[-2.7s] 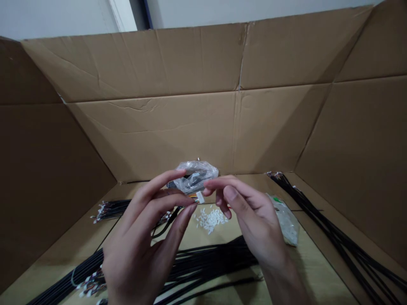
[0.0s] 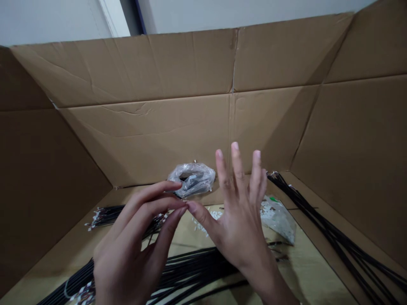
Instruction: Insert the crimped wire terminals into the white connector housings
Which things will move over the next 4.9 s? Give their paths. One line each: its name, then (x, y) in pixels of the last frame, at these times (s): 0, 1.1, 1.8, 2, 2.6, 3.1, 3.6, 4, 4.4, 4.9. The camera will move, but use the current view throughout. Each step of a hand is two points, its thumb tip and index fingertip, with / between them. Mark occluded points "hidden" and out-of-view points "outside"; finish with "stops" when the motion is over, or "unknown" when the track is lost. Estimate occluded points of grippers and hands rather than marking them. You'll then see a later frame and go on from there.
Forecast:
black cable with colored wires and white connector: (173, 210) (191, 241) (200, 209) (195, 218) (186, 224) (183, 223) (179, 229) (176, 229) (176, 231) (183, 224)
left hand: (179, 207)/(190, 209) (239, 240)/(236, 232) (199, 209)/(197, 227) (190, 220)/(188, 240) (186, 225)/(197, 221) (179, 226)/(189, 222) (182, 231)/(187, 229) (181, 232)/(187, 228) (181, 231)/(188, 228) (178, 229)/(193, 227)
right hand: (185, 205)/(215, 149) (311, 181)/(319, 164) (235, 187)/(230, 208) (221, 199)/(227, 227) (201, 207)/(213, 232) (200, 202)/(210, 226) (193, 210)/(202, 228) (196, 212)/(203, 239) (195, 212)/(201, 240) (197, 214)/(206, 241)

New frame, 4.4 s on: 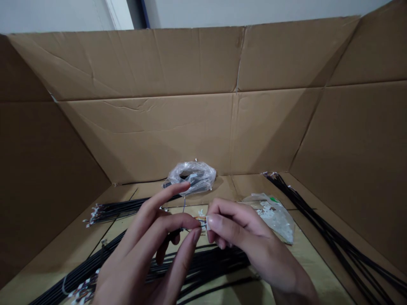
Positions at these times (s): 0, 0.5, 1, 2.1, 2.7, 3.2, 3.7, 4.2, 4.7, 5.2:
black cable with colored wires and white connector: (184, 228) (191, 221) (196, 222) (187, 222) (187, 216) (182, 222) (184, 218) (185, 218) (186, 217) (180, 222)
left hand: (188, 229)/(195, 226) (185, 226)/(201, 225) (178, 234)/(198, 233) (172, 227)/(189, 231) (194, 230)/(203, 229) (177, 222)/(192, 228) (172, 220)/(192, 227) (172, 223)/(192, 228) (176, 220)/(195, 226) (182, 218)/(198, 216)
right hand: (203, 209)/(209, 238) (206, 212)/(215, 239) (205, 219)/(213, 247) (201, 220)/(204, 248) (201, 214)/(207, 243) (203, 214)/(205, 241) (203, 219)/(201, 236) (192, 231)/(189, 215) (195, 224)/(189, 215) (199, 219)/(191, 212)

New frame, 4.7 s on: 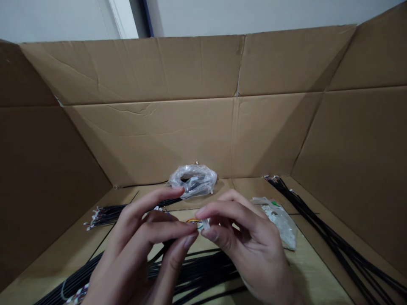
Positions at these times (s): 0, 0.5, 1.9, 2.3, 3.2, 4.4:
black cable with colored wires and white connector: (187, 222) (182, 227) (194, 219) (199, 220) (196, 219) (190, 217)
left hand: (178, 225)/(196, 232) (183, 223)/(200, 221) (193, 220)/(189, 198) (195, 220)/(190, 202) (191, 221)/(184, 205) (187, 220)/(177, 204)
right hand: (196, 229)/(191, 220) (200, 225)/(192, 218) (213, 207)/(208, 200) (215, 202)/(209, 195) (214, 209)/(209, 201) (217, 203)/(208, 196)

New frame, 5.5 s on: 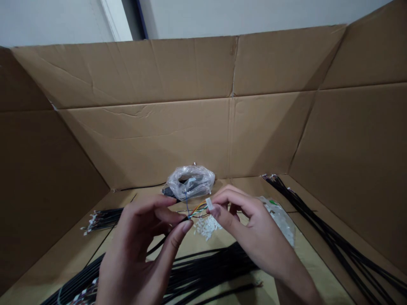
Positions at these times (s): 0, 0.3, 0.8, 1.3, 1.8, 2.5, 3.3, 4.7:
black cable with colored wires and white connector: (187, 218) (188, 217) (188, 217) (190, 216) (194, 216) (191, 212) (194, 219) (192, 233)
left hand: (184, 224)/(175, 206) (185, 220)/(174, 203) (184, 222)/(174, 205) (186, 216)/(186, 209) (189, 214)/(190, 215) (191, 213)/(187, 204) (187, 218)/(182, 210) (190, 232)/(185, 218)
right hand: (208, 202)/(210, 219) (207, 209)/(208, 217) (208, 208)/(211, 220) (214, 203)/(217, 218) (220, 206)/(222, 225) (214, 217)/(213, 231) (204, 219)/(202, 205) (228, 243)/(223, 240)

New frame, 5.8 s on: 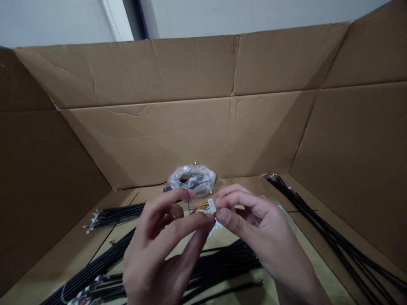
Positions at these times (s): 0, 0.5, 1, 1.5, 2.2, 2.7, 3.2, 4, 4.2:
left hand: (199, 219)/(212, 224) (189, 216)/(206, 220) (198, 223)/(211, 228) (193, 219)/(201, 232) (193, 216)/(202, 227) (192, 214)/(200, 226) (190, 215)/(198, 228) (190, 219)/(201, 225) (187, 220)/(199, 227)
right hand: (210, 210)/(211, 217) (218, 210)/(215, 218) (213, 204)/(213, 209) (207, 213)/(211, 222) (204, 213)/(208, 220) (202, 210)/(207, 221) (202, 210)/(206, 221) (202, 210)/(201, 209) (203, 210)/(205, 213)

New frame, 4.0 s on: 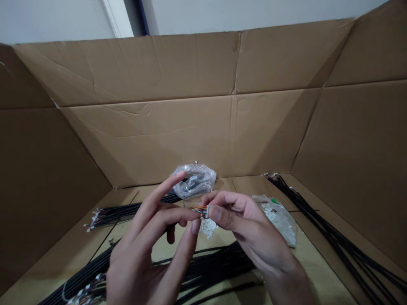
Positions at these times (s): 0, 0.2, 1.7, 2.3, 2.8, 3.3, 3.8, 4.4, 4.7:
black cable with colored wires and white connector: (187, 210) (186, 210) (185, 212) (182, 214) (182, 211) (184, 207) (181, 204) stops
left hand: (191, 218)/(202, 224) (188, 219)/(200, 226) (185, 222)/(200, 227) (185, 215)/(197, 219) (183, 211)/(188, 215) (183, 213)/(199, 218) (188, 217)/(199, 215) (189, 213)/(203, 215) (186, 212)/(201, 217)
right hand: (204, 209)/(203, 208) (205, 209)/(207, 212) (202, 211)/(204, 221) (201, 208)/(203, 219) (203, 207)/(204, 217) (203, 201)/(202, 206) (202, 203)/(200, 204) (202, 205)/(200, 216) (208, 199)/(206, 209)

